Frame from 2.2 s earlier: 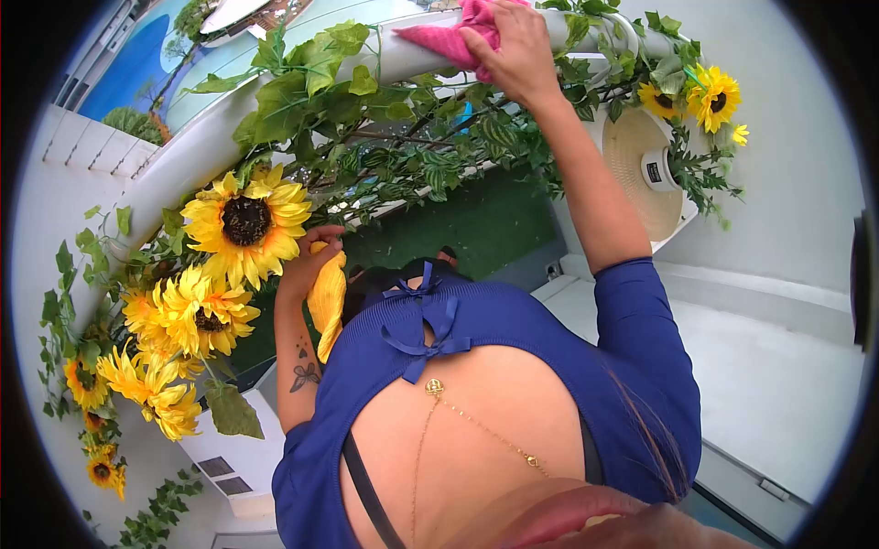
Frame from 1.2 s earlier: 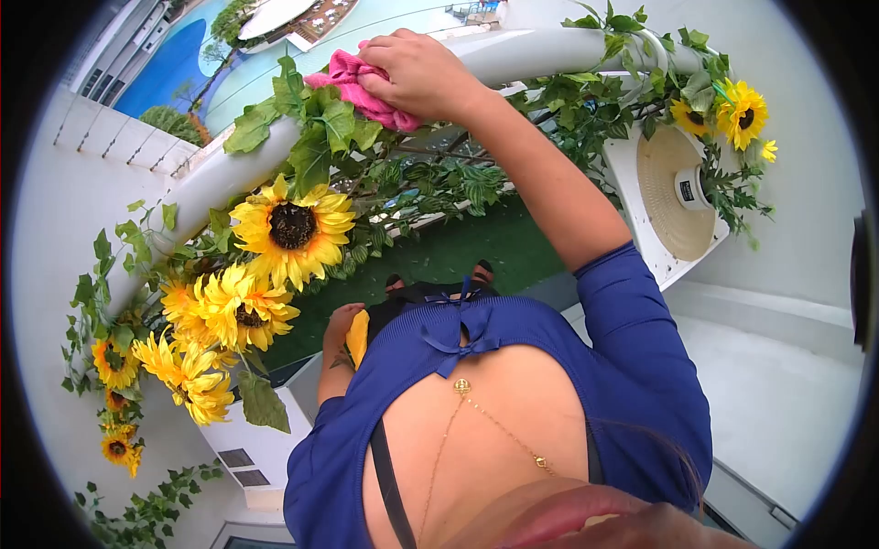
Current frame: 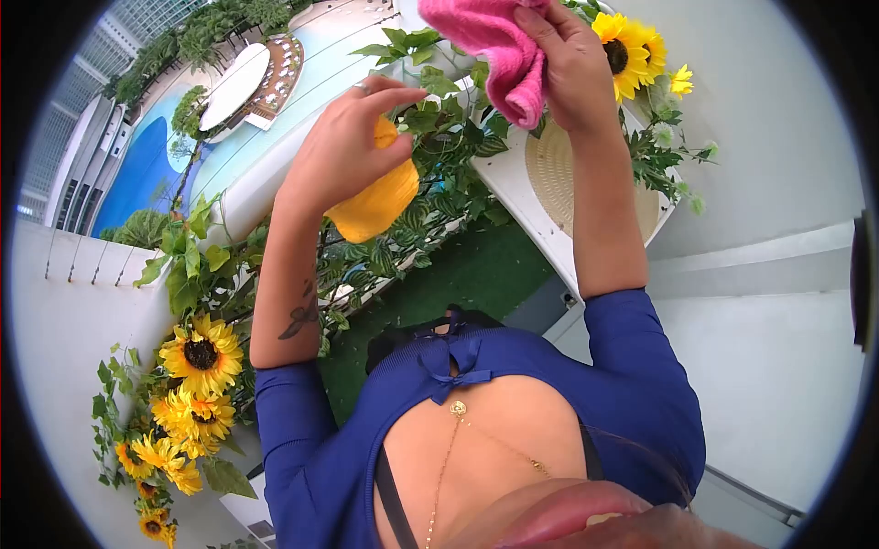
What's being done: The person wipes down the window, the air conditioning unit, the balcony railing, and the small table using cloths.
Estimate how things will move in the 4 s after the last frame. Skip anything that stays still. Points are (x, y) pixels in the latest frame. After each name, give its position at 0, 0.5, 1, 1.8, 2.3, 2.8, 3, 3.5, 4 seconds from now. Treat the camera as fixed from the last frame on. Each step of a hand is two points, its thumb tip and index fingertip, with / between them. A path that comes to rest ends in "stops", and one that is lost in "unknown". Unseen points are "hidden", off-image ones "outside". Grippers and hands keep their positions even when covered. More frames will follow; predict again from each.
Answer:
pink cloth: (497, 44) (378, 75) (359, 116) (417, 64) (493, 27) (486, 24) outside outside (596, 33)
yellow cloth: (376, 192) (310, 212) (308, 208) (336, 177) (344, 160) (348, 150) (349, 149) (344, 140) (345, 131)
left hand: (400, 131)/(416, 88) (322, 153)/(335, 118) (327, 143)/(338, 114) (350, 110)/(357, 84) (330, 87)/(332, 69) stops
right hand: (515, 8)/outside (374, 71)/(385, 60) (363, 102)/(358, 90) (416, 38)/(417, 41) (480, 19)/(481, 16) (483, 24)/(473, 15) outside outside (590, 21)/(586, 9)

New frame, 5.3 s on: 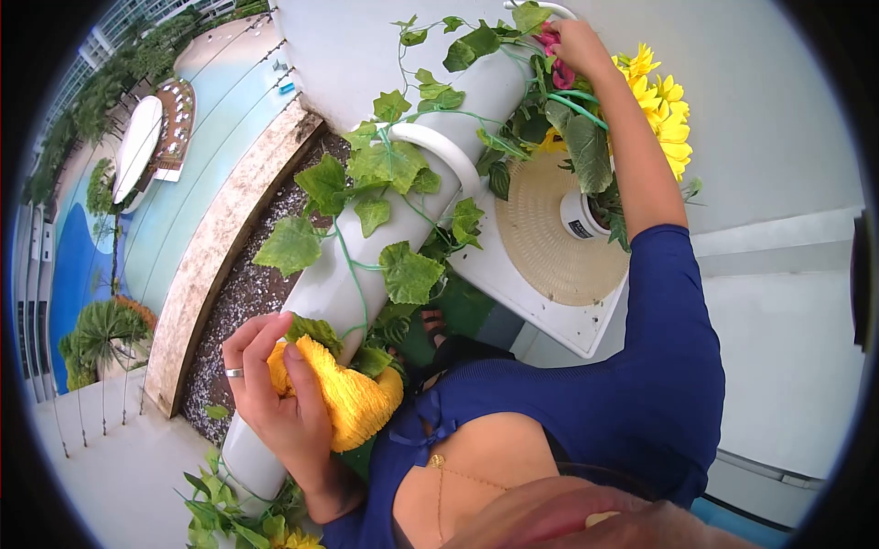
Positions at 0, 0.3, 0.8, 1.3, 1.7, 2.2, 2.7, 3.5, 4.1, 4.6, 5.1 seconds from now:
pink cloth: (554, 55) (559, 57) (556, 52) (556, 43) (548, 28) (542, 23) (548, 25) (544, 28) (573, 27) stops
yellow cloth: (346, 393) (340, 386) (341, 379) (335, 384) (345, 372) (341, 377) (334, 379) (343, 381) (353, 387) (356, 392) (359, 397)
right hand: (555, 41)/(548, 25) (547, 36)/(549, 33) (547, 29)/(542, 25) (556, 38)/(548, 26) (555, 28)/(548, 24) (550, 30)/(544, 28) (552, 24)/(549, 18) (553, 28)/(549, 26) (576, 11)/(574, 10) unknown

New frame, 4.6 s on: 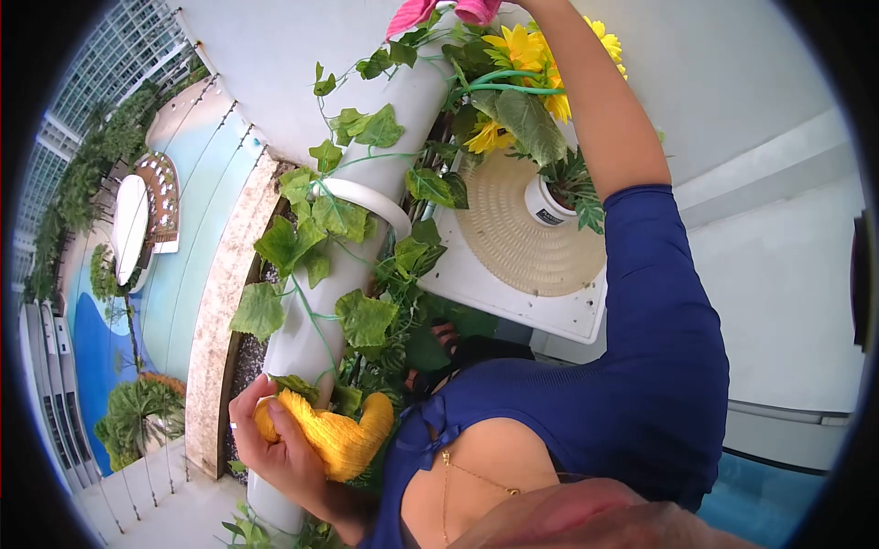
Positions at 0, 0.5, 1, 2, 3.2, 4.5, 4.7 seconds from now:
pink cloth: (471, 17) (453, 21) (287, 74) (399, 108) (531, 230) (475, 299) (622, 308)
yellow cloth: (332, 431) (336, 435) (339, 442) (341, 439) (337, 474) (447, 442) (434, 431)

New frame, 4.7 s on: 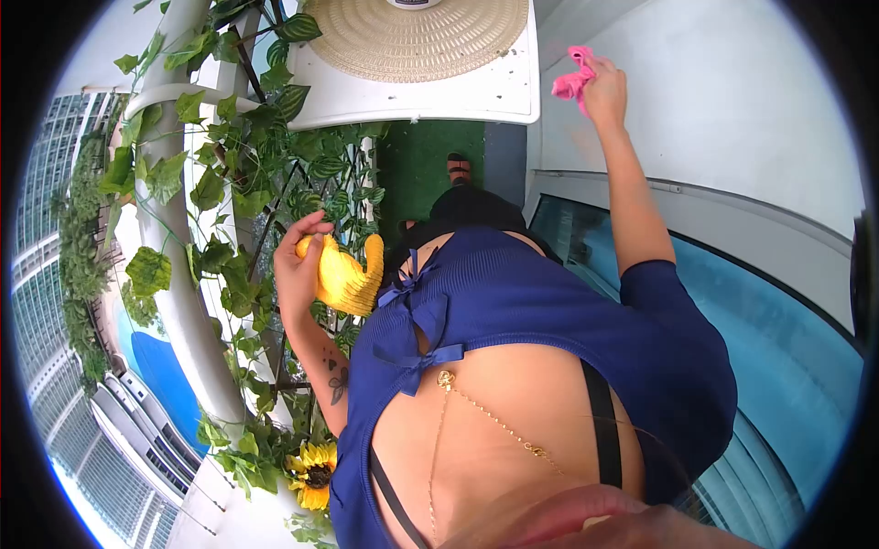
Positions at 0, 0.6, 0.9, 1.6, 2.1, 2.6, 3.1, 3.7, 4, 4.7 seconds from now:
pink cloth: (574, 77) (509, 12) outside outside outside outside outside outside outside outside
yellow cloth: (343, 274) (368, 157) (383, 179) (394, 211) (395, 221) (397, 253) (400, 266) (410, 267) (415, 267) (391, 253)
left hand: (319, 230)/(320, 209) (348, 107)/(342, 109) (359, 134)/(349, 141) (376, 174)/(365, 182) (380, 185)/(371, 195) (386, 228)/(386, 233) (389, 239)/(394, 252) (406, 253)/(414, 265) (406, 258)/(414, 268) (385, 245)/(385, 249)
right hand: (592, 74)/(585, 54) (520, 13)/outside outside outside outside outside outside outside outside outside

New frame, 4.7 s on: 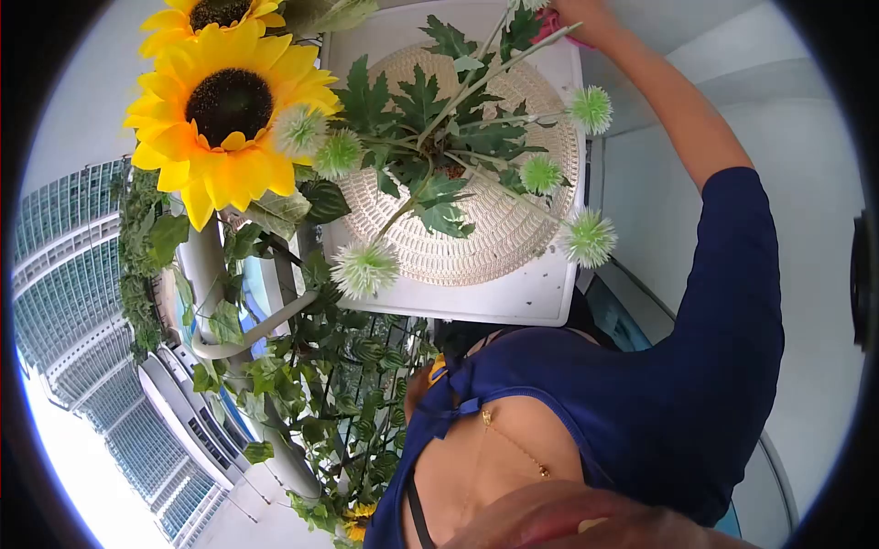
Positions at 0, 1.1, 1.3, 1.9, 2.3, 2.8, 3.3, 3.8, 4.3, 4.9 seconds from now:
pink cloth: (552, 25) (644, 79) (573, 19) (594, 21) (557, 93) (549, 22) (364, 33) (589, 54) (570, 288) (592, 298)
yellow cloth: (437, 368) (452, 340) (452, 339) (450, 340) (453, 338) (456, 339) (456, 338) (452, 338) (449, 348) (446, 316)
left hand: (431, 364)/(432, 361) (449, 311)/(452, 307) (449, 310)/(452, 307) (449, 310)/(452, 302) (450, 310)/(453, 301) (451, 311)/(454, 301) (450, 312)/(453, 302) (450, 309)/(453, 301) (453, 321)/(457, 317) (488, 274)/(475, 255)
right hand: (550, 17)/(546, 12) (642, 65)/(650, 56) (570, 33)/(574, 16) (591, 20)/(584, 12) (560, 96)/(564, 89) (551, 30)/(548, 22) (393, 50)/(376, 34) (578, 57)/(573, 52) (573, 266)/(561, 251) (597, 284)/(601, 266)

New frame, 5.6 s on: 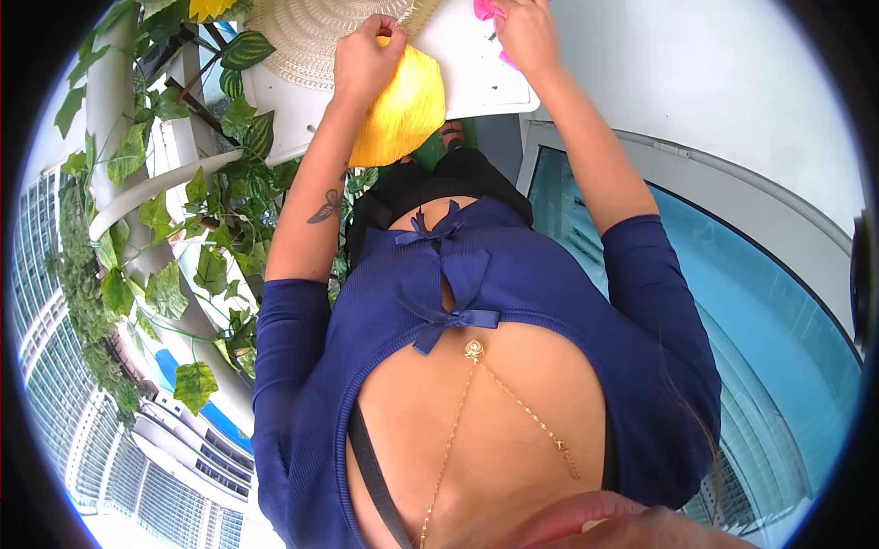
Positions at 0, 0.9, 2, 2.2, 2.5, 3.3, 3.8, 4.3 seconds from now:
pink cloth: (493, 19) (496, 40) (501, 39) (502, 32) (509, 38) (509, 42) (559, 132) (443, 14)
yellow cloth: (401, 107) (402, 106) (399, 107) (399, 108) (400, 108) (409, 106) (401, 109) (374, 103)
round woven placemat: (343, 25) (341, 30) (334, 40) (337, 41) (334, 43) (333, 48) (338, 38) (329, 3)
left hand: (406, 29)/(393, 24) (398, 27)/(389, 24) (392, 27)/(385, 28) (393, 28)/(386, 29) (391, 28)/(383, 29) (405, 26)/(384, 26) (403, 30)/(395, 29) (364, 7)/(360, 13)
right hand: (499, 19)/(488, 14) (498, 28)/(495, 24) (504, 24)/(495, 28) (507, 23)/(495, 27) (506, 23)/(496, 28) (507, 22)/(499, 27) (541, 89)/(528, 87) (448, 20)/outside

